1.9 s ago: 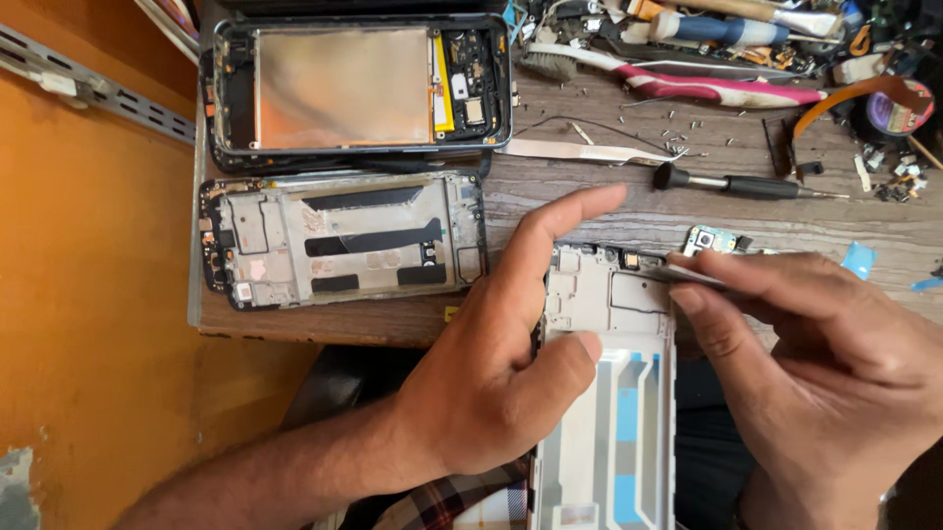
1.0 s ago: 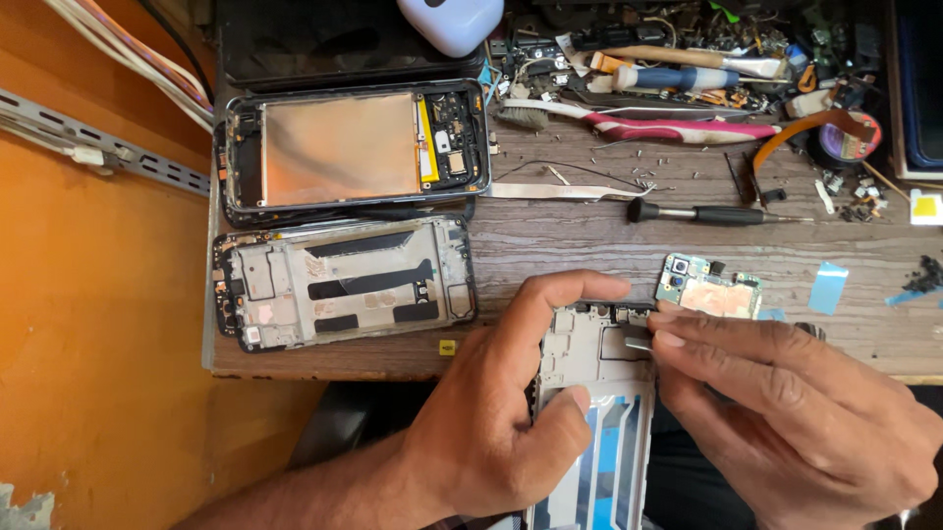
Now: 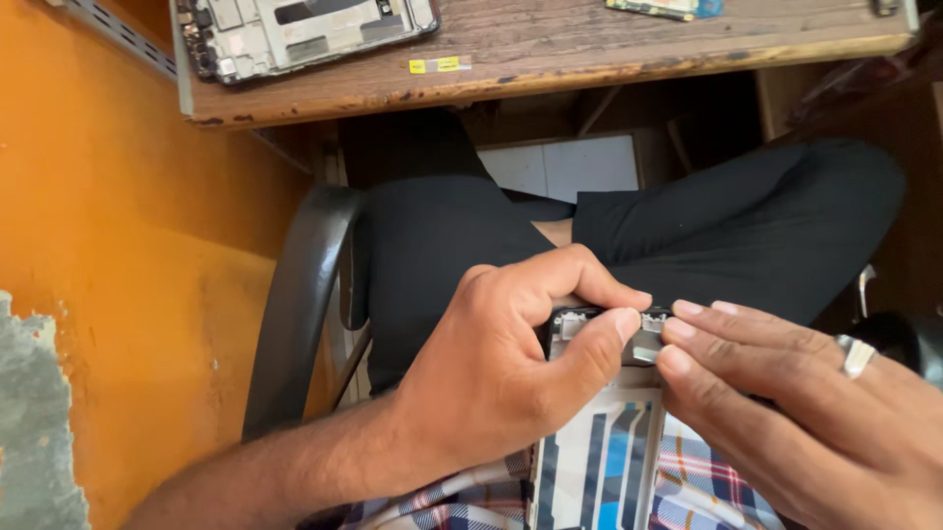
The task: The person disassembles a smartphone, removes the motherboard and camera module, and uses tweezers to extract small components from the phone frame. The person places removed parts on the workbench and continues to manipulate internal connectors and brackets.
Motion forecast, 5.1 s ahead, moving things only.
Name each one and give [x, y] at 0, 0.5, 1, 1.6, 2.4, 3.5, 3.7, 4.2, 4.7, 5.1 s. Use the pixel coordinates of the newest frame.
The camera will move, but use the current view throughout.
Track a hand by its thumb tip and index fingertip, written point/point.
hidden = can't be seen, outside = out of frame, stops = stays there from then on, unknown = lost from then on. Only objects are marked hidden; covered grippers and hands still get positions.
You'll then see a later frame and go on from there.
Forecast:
silver phone frame with blue strip: [597, 449] [608, 505] [623, 475] [622, 478] [621, 482] [633, 496] [631, 495] [628, 494] [629, 501] [633, 500]
flat metal blade: [647, 347] [658, 397] [702, 344] [690, 353] [685, 363] [707, 343] [706, 347] [700, 360] [698, 381] [710, 352]
tiny rectangular phone component: hidden hidden [661, 356] [665, 359] [664, 365] [685, 383] [683, 381] [679, 379] [686, 385] [691, 389]
left hand: [625, 320]/[629, 316] [636, 368]/[636, 360] [650, 384]/[653, 345] [651, 385]/[659, 342] [655, 395]/[662, 347] [678, 413]/[681, 370] [675, 412]/[676, 367] [670, 408]/[675, 358] [669, 418]/[681, 367] [688, 418]/[690, 377]
right hand: [662, 400]/[663, 345] [687, 464]/[686, 403] [731, 357]/[746, 326] [720, 367]/[733, 335] [719, 414]/[719, 350] [734, 348]/[725, 321] [752, 368]/[735, 334] [733, 384]/[740, 350] [723, 410]/[732, 367] [752, 373]/[739, 343]

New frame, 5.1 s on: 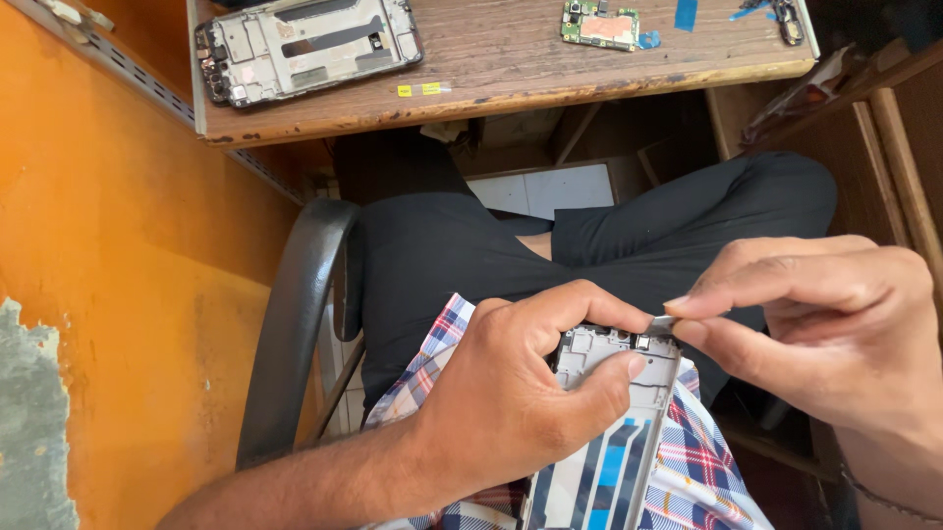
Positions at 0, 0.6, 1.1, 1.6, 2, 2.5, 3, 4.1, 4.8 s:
silver phone frame with blue strip: [601, 446] [604, 445] [599, 442] [531, 414] [480, 451] [490, 438] [491, 437] [486, 441] [482, 413]
flat metal blade: [663, 322] [669, 317] [660, 325] [708, 327] [652, 404] [630, 398] [618, 403] [614, 415] [659, 196]
left hand: [641, 366]/[643, 335] [639, 365]/[644, 331] [635, 363]/[643, 322] [621, 356]/[654, 259] [575, 404]/[625, 345] [586, 412]/[624, 353] [584, 421]/[624, 360] [579, 424]/[607, 388] [568, 377]/[604, 352]
right hand: [700, 338]/[685, 310] [690, 325]/[683, 297] [692, 352]/[685, 315] [724, 339]/[726, 327] [664, 406]/[668, 384] [645, 402]/[647, 382] [644, 405]/[642, 388] [659, 415]/[630, 399] [677, 207]/[683, 184]

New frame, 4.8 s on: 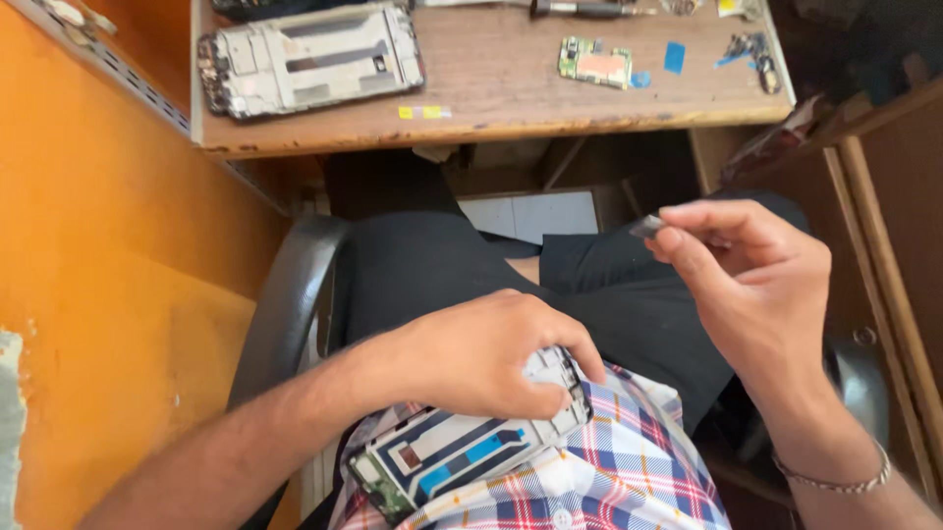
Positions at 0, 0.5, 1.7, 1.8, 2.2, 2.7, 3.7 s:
silver phone frame with blue strip: [471, 437] [551, 317] [559, 336] [557, 337] [554, 340] [580, 343] [586, 334]
flat metal blade: [650, 227] [636, 241] [579, 265] [580, 264] [580, 289] [585, 276] [566, 254]
tiny rectangular phone component: hidden [555, 232] [539, 268] [537, 269] [546, 275] [552, 279] [569, 244]
left hand: [559, 403]/[594, 378] [558, 262]/[558, 199] [538, 283]/[539, 247] [535, 284]/[539, 249] [545, 287]/[545, 249] [551, 292]/[556, 254] [568, 264]/[555, 241]
right hand: [666, 238]/[673, 216] [640, 260]/[654, 227] [601, 283]/[627, 261] [599, 284]/[626, 253] [579, 305]/[616, 267] [620, 300]/[626, 269] [590, 281]/[599, 252]

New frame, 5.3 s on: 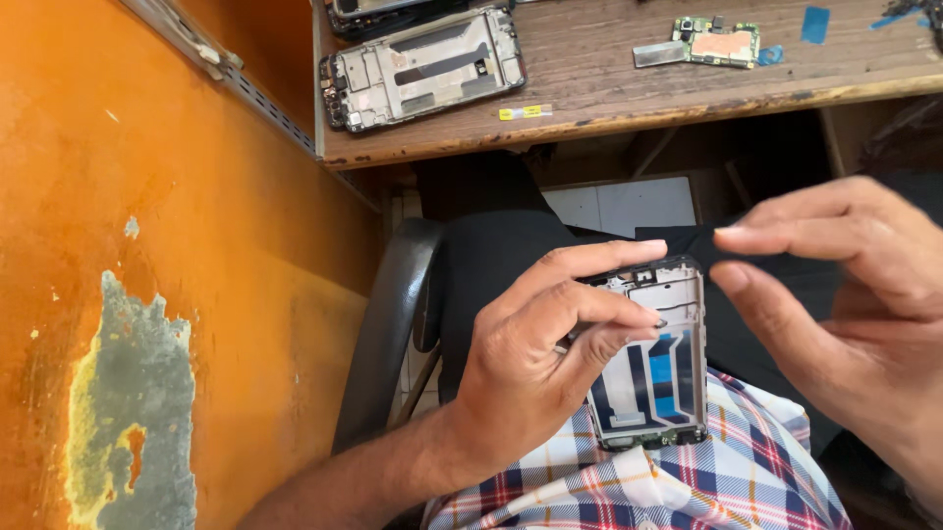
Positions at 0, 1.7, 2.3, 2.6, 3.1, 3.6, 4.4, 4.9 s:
silver phone frame with blue strip: [644, 358] [650, 362] [663, 369] [660, 374] [650, 372] [639, 370] [628, 363] [631, 363]
curved metal tweezers: hidden hidden outside outside outside [634, 19] outside outside
tiny rectangular phone component: [659, 325] [636, 314] [657, 327] [657, 328] [651, 327] [654, 323] [643, 315] [644, 317]
left hand: [641, 327]/[641, 319] [631, 321]/[628, 307] [650, 330]/[648, 319] [653, 336]/[644, 325] [641, 332]/[636, 317] [637, 330]/[638, 312] [624, 323]/[626, 306] [624, 325]/[627, 307]
right hand: [717, 266]/[729, 234] outside [844, 69]/outside outside outside outside/[623, 15] outside/[640, 8] [612, 41]/[650, 3]

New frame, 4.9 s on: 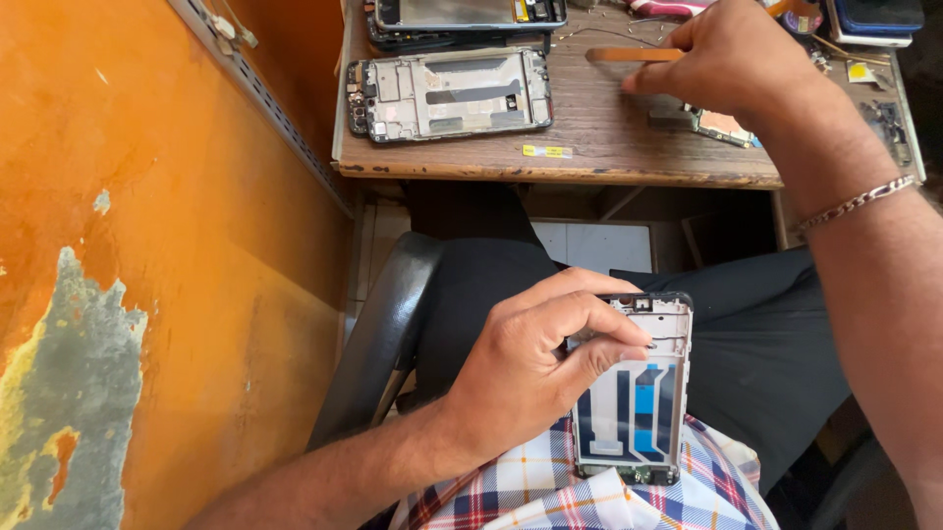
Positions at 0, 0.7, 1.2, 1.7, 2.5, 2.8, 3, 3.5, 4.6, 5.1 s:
silver phone frame with blue strip: [632, 389] [647, 399] [690, 411] [704, 414] [714, 420] [716, 423] [713, 422] [706, 419] [725, 419] [717, 402]
curved metal tweezers: [656, 54] [858, 113] [884, 432] [835, 449] [822, 474] [855, 469] [841, 442] [858, 455] [847, 341] [862, 334]
tiny rectangular phone component: [650, 346] [666, 360] [716, 373] [737, 382] [748, 399] [748, 403] [747, 399] [738, 392] [752, 375] [730, 290]
left hand: [630, 351]/[634, 335] [643, 352]/[645, 346] [688, 372]/[688, 358] [706, 383]/[705, 365] [714, 393]/[719, 383] [715, 397]/[722, 387] [710, 390]/[717, 384] [696, 381]/[710, 380] [726, 372]/[717, 361] [639, 135]/[637, 130]
right hand: [632, 93]/[668, 67] [873, 164]/[816, 171] [783, 412]/[801, 374] [777, 454]/[777, 410] [763, 467]/[774, 435] [775, 449]/[815, 428] [773, 423]/[806, 397] [776, 444]/[794, 403] [811, 335]/[811, 291] [832, 331]/[819, 288]

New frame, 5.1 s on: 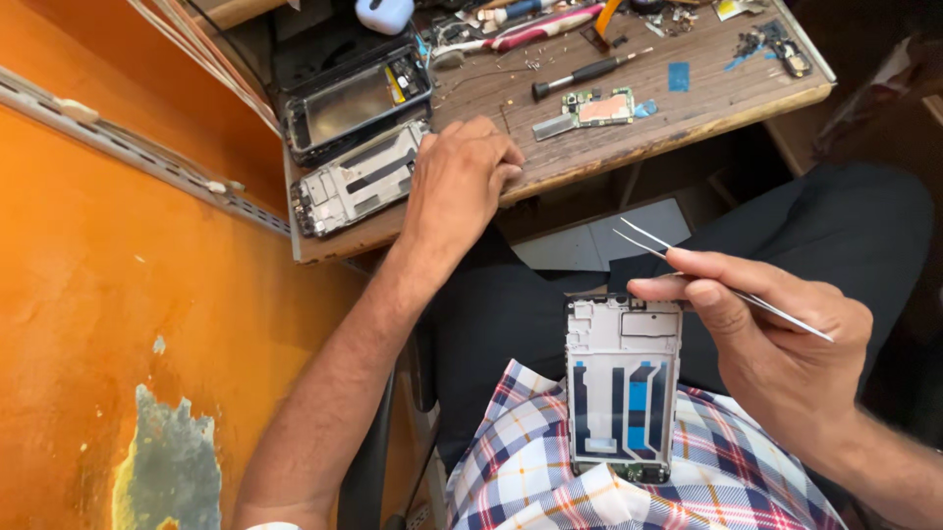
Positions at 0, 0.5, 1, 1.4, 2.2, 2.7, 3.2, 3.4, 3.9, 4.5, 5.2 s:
silver phone frame with blue strip: [622, 387] [632, 387] [639, 377] [562, 525] [568, 521] [573, 527] [572, 525] [573, 528] outside stops
curved metal tweezers: [725, 284] [743, 291] [758, 293] [851, 507] [816, 518] [802, 526] outside outside outside stops
tiny rectangular phone component: [573, 290] [539, 229] [510, 177] hidden hidden hidden hidden hidden hidden hidden hidden
left hand: [517, 164]/[512, 161] [507, 171]/[519, 164] [653, 345]/[673, 278] [623, 487]/[661, 494] [638, 496]/[675, 485] [647, 508]/[678, 502] [648, 504]/[677, 495] [646, 504]/[674, 494] [649, 507]/[681, 496] [645, 514]/[679, 499] [654, 512]/[684, 498]
right hand: [697, 290]/[678, 254] [714, 294]/[697, 259] [775, 309]/[761, 256] [852, 508]/[818, 475] [786, 516]/[772, 499] [756, 520]/[759, 515] outside/[737, 523] outside outside/[763, 522] [751, 529]/[758, 518] outside/[751, 516]

